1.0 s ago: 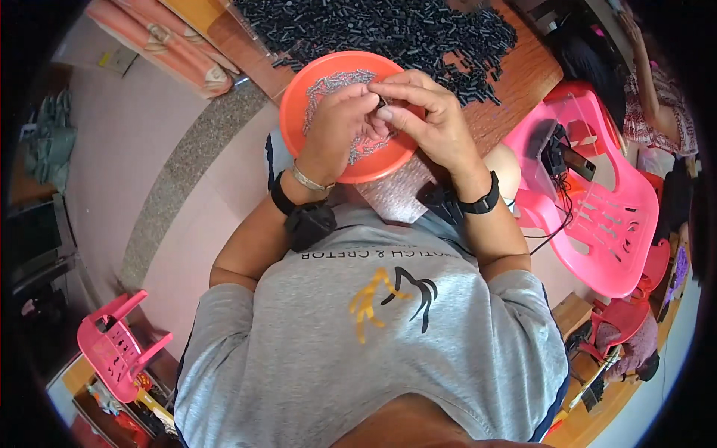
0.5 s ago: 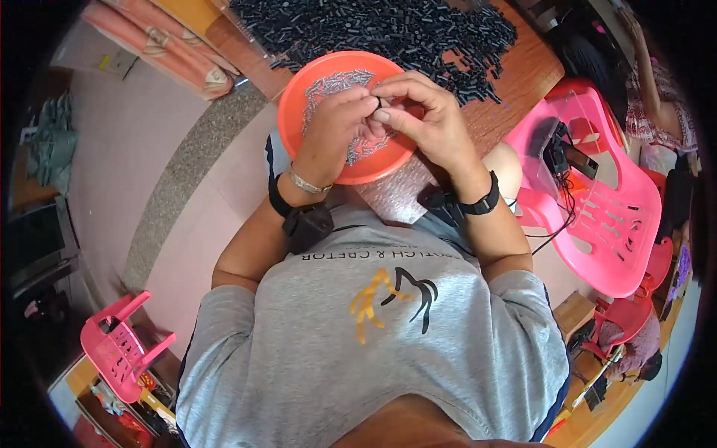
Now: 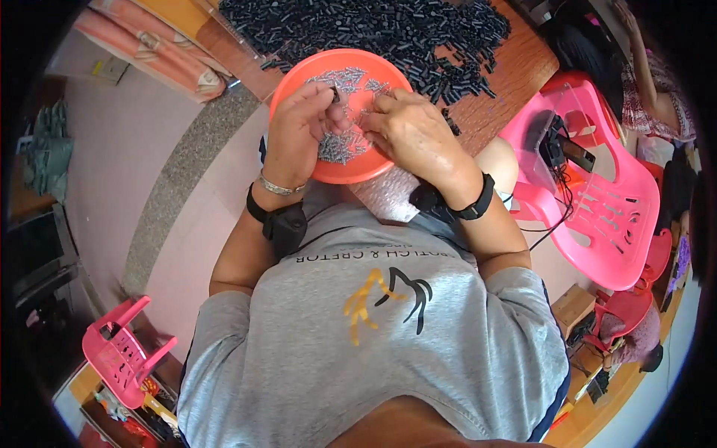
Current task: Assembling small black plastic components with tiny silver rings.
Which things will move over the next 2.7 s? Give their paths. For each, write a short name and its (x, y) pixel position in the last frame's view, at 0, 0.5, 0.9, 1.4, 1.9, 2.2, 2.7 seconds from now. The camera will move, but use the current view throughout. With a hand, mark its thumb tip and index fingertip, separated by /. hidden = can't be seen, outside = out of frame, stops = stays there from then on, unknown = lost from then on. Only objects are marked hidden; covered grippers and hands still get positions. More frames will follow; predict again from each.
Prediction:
small black plastic component: (335, 94) (334, 97) (334, 99) (336, 98) (336, 99) (340, 102) (381, 124)
left hand: (322, 90)/(341, 98) (322, 93)/(339, 101) (324, 94)/(339, 104) (325, 95)/(340, 103) (326, 97)/(341, 102) (330, 98)/(347, 106) (375, 135)/(376, 124)
right hand: (375, 136)/(374, 125) (372, 144)/(374, 132) (371, 139)/(374, 131) (370, 139)/(369, 128) (365, 127)/(367, 121) (370, 110)/(363, 100) (371, 104)/(373, 109)

